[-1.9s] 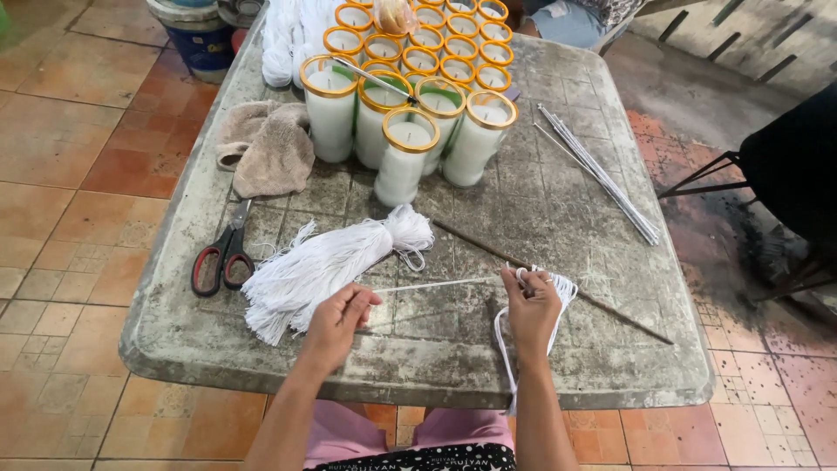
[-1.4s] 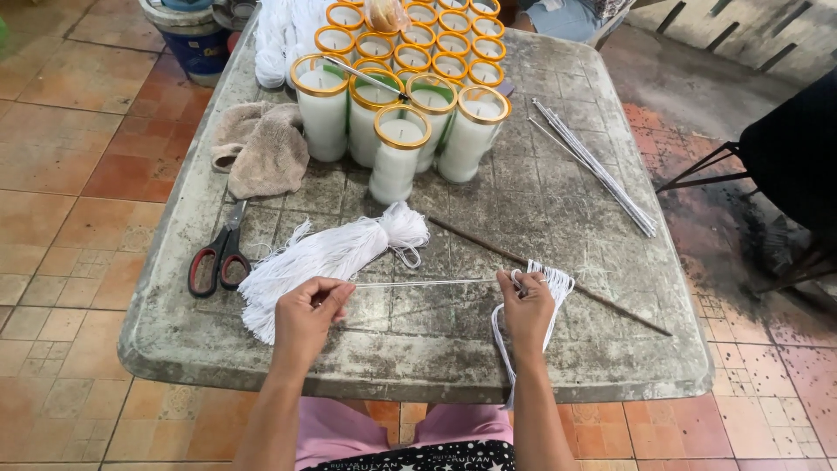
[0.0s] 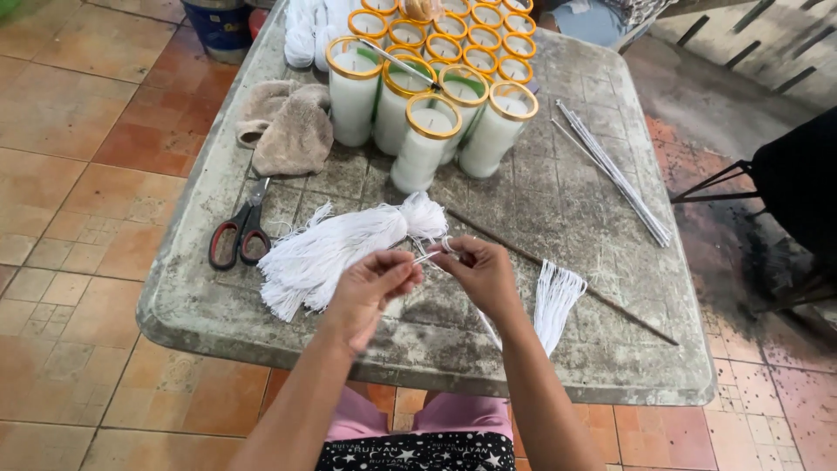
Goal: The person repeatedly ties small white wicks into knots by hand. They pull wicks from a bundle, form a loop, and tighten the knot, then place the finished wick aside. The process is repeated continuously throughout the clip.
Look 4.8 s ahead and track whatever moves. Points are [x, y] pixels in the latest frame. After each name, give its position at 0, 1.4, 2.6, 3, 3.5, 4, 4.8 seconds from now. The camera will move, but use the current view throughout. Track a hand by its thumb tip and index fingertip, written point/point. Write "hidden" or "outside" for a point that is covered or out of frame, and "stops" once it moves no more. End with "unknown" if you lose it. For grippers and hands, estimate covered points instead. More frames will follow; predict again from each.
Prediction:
small bunch of white wicks: [458, 268] [459, 294] [440, 313] [445, 315] [447, 315] [446, 308] [437, 290]
left hand: [407, 271]/[409, 259] [457, 285]/[450, 289] [421, 278]/[423, 286] [417, 274]/[417, 281] [418, 271]/[418, 281] [433, 292]/[429, 289] [425, 307]/[438, 329]
right hand: [429, 261]/[430, 250] [452, 275]/[457, 278] [449, 280]/[434, 293] [441, 287]/[435, 291] [439, 289]/[435, 291] [432, 279]/[431, 288] [483, 247]/[428, 252]

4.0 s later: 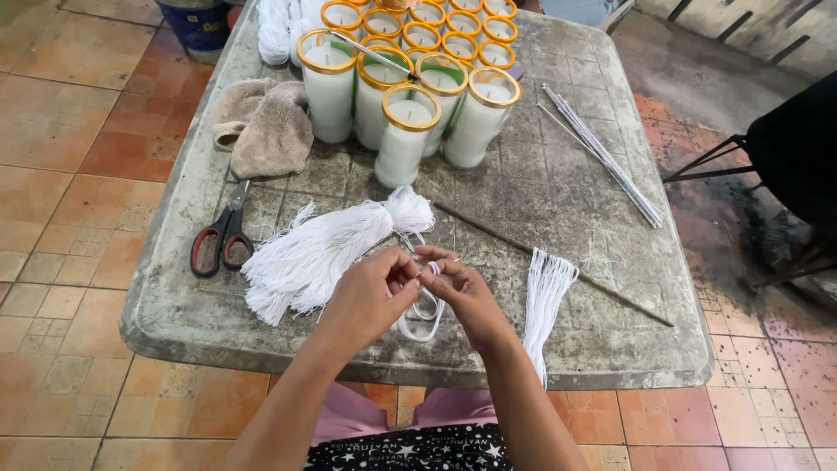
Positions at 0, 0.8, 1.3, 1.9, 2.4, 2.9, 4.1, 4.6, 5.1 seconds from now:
small bunch of white wicks: [432, 304] [424, 286] [503, 270] [483, 275] [449, 246] [476, 354] [513, 335] [484, 345] [458, 348]
left hand: [419, 288]/[414, 285] [413, 303]/[428, 324] [350, 269]/[364, 285] [395, 231]/[399, 225] [392, 230]/[398, 230] [405, 244]/[431, 248] [447, 300]/[439, 296] [510, 315]/[490, 284] [486, 306]/[469, 301]
right hand: [416, 275]/[416, 284] [468, 239]/[413, 247] [499, 228]/[504, 237] [415, 231]/[420, 228] [434, 252]/[442, 255] [451, 326]/[485, 340] [502, 288]/[500, 280] [520, 275]/[529, 298] [484, 283]/[494, 299]

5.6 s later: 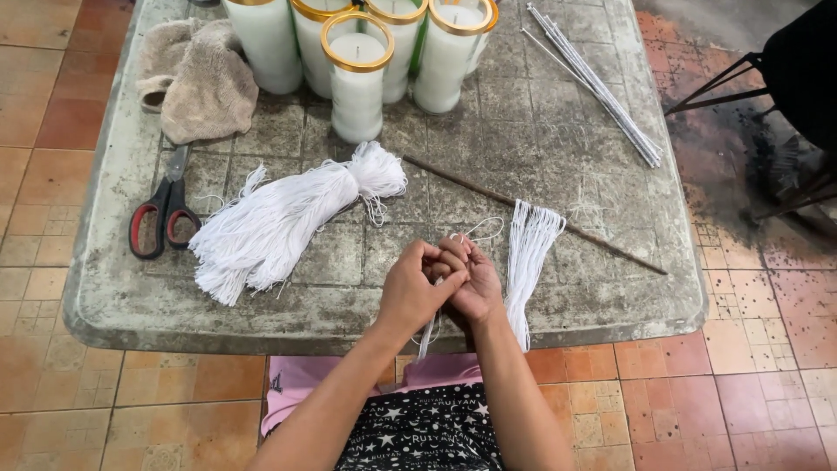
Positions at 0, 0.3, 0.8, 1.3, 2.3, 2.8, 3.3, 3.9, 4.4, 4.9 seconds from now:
small bunch of white wicks: [433, 311] [432, 313] [500, 293] [489, 275] [483, 251] [495, 275] [464, 260] [443, 279] [510, 246] [384, 236]
left hand: [467, 280]/[442, 260] [464, 280]/[441, 256] [462, 260]/[456, 250] [401, 219]/[399, 224] [408, 252]/[419, 264] [364, 268]/[358, 264] [345, 267]/[337, 269] [360, 260]/[351, 260] [324, 241]/[337, 253] [359, 238]/[360, 235]
right hand: [460, 236]/[471, 251] [461, 237]/[472, 251] [491, 233]/[485, 237] [471, 223]/[475, 220] [500, 172]/[504, 180] [490, 228]/[489, 200] [384, 260]/[393, 252] [354, 268]/[357, 260] [514, 198]/[518, 196] [360, 249]/[371, 243]

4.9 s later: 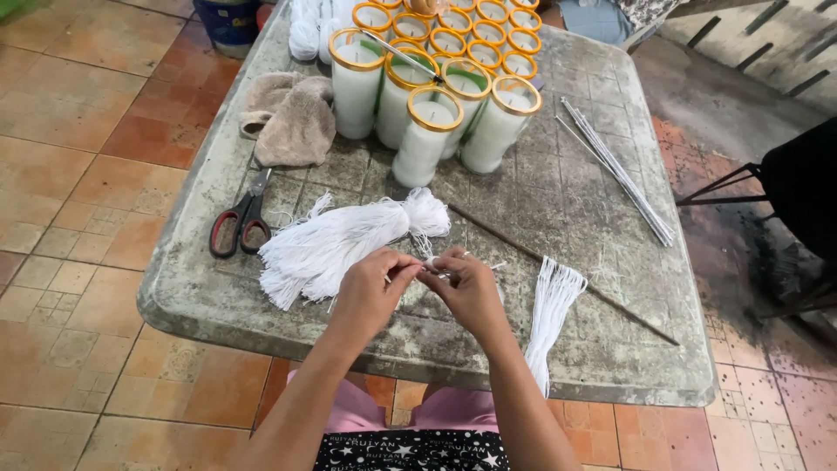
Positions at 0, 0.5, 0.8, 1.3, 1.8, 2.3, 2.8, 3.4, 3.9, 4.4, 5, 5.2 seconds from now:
small bunch of white wicks: [438, 268] [432, 281] [444, 286] [444, 296] [446, 299] [433, 311] [432, 313] [430, 310] [446, 303] [441, 302] [429, 298] [427, 297]
left hand: [420, 266]/[419, 264] [420, 279]/[423, 276] [425, 274]/[428, 265] [442, 286]/[430, 278] [432, 285]/[433, 278] [425, 278]/[427, 284] [413, 276]/[416, 283] [404, 273]/[408, 279] [426, 280]/[424, 292] [422, 286]/[407, 294] [419, 281]/[410, 282] [415, 275]/[415, 272]
right hand: [414, 277]/[424, 273] [404, 278]/[407, 271] [430, 274]/[437, 274] [430, 268]/[433, 271] [437, 274]/[440, 278] [439, 272]/[438, 287] [429, 283]/[430, 287] [433, 284]/[434, 289] [440, 278]/[434, 266] [442, 278]/[441, 284] [422, 280]/[417, 288] [430, 277]/[423, 299]

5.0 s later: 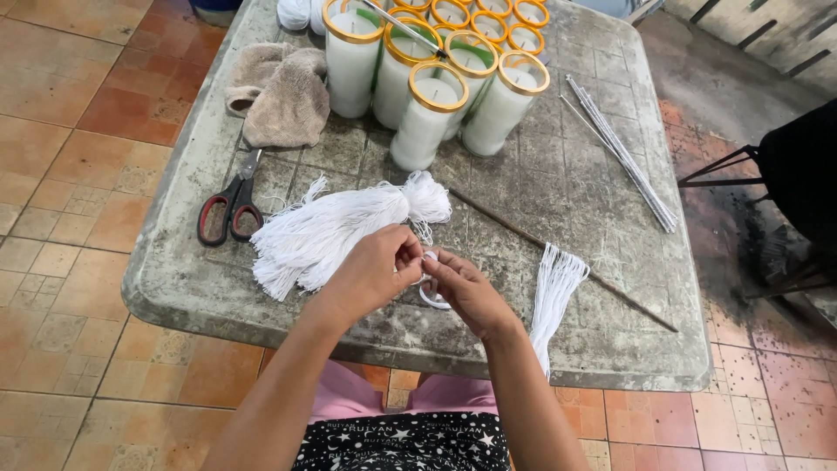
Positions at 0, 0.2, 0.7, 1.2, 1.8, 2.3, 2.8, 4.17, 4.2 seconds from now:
large bundle of white wicks: [339, 226] [339, 226] [339, 226] [339, 226] [351, 251] stops
small bunch of white wicks: [432, 281] [429, 279] [441, 268] [483, 276] [462, 275] [458, 264] [528, 391] [494, 301] [493, 301]
left hand: [421, 263]/[411, 265] [416, 256]/[416, 254] [425, 286]/[429, 312] [367, 261]/[369, 281] [422, 260]/[422, 225] [415, 253]/[414, 240] [407, 244]/[410, 235] [401, 302]/[396, 301] [399, 300]/[394, 301]
right hand: [424, 262]/[418, 270] [432, 259]/[426, 282] [506, 230]/[455, 226] [565, 228]/[547, 237] [453, 287]/[457, 282] [439, 276]/[443, 277] [638, 446]/[635, 456] [413, 306]/[419, 298] [413, 305]/[418, 299]

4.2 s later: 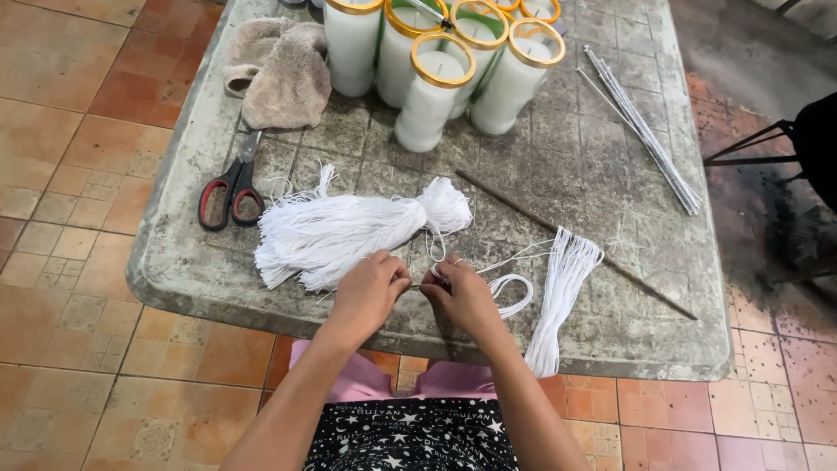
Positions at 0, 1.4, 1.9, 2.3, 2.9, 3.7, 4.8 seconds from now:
small bunch of white wicks: [505, 285] [451, 263] [517, 277] [469, 312] [454, 306] [488, 317] [472, 318]
left hand: [409, 284]/[403, 284] [426, 256]/[458, 244] [407, 259]/[405, 272] [424, 263]/[419, 273] [443, 277]/[455, 264] [473, 290]/[455, 272] [450, 266]/[447, 264]
right hand: [422, 289]/[428, 283] [422, 273]/[429, 268] [514, 248]/[523, 245] [428, 273]/[435, 274] [430, 288]/[414, 280] [459, 263]/[468, 262] [459, 259]/[454, 268]

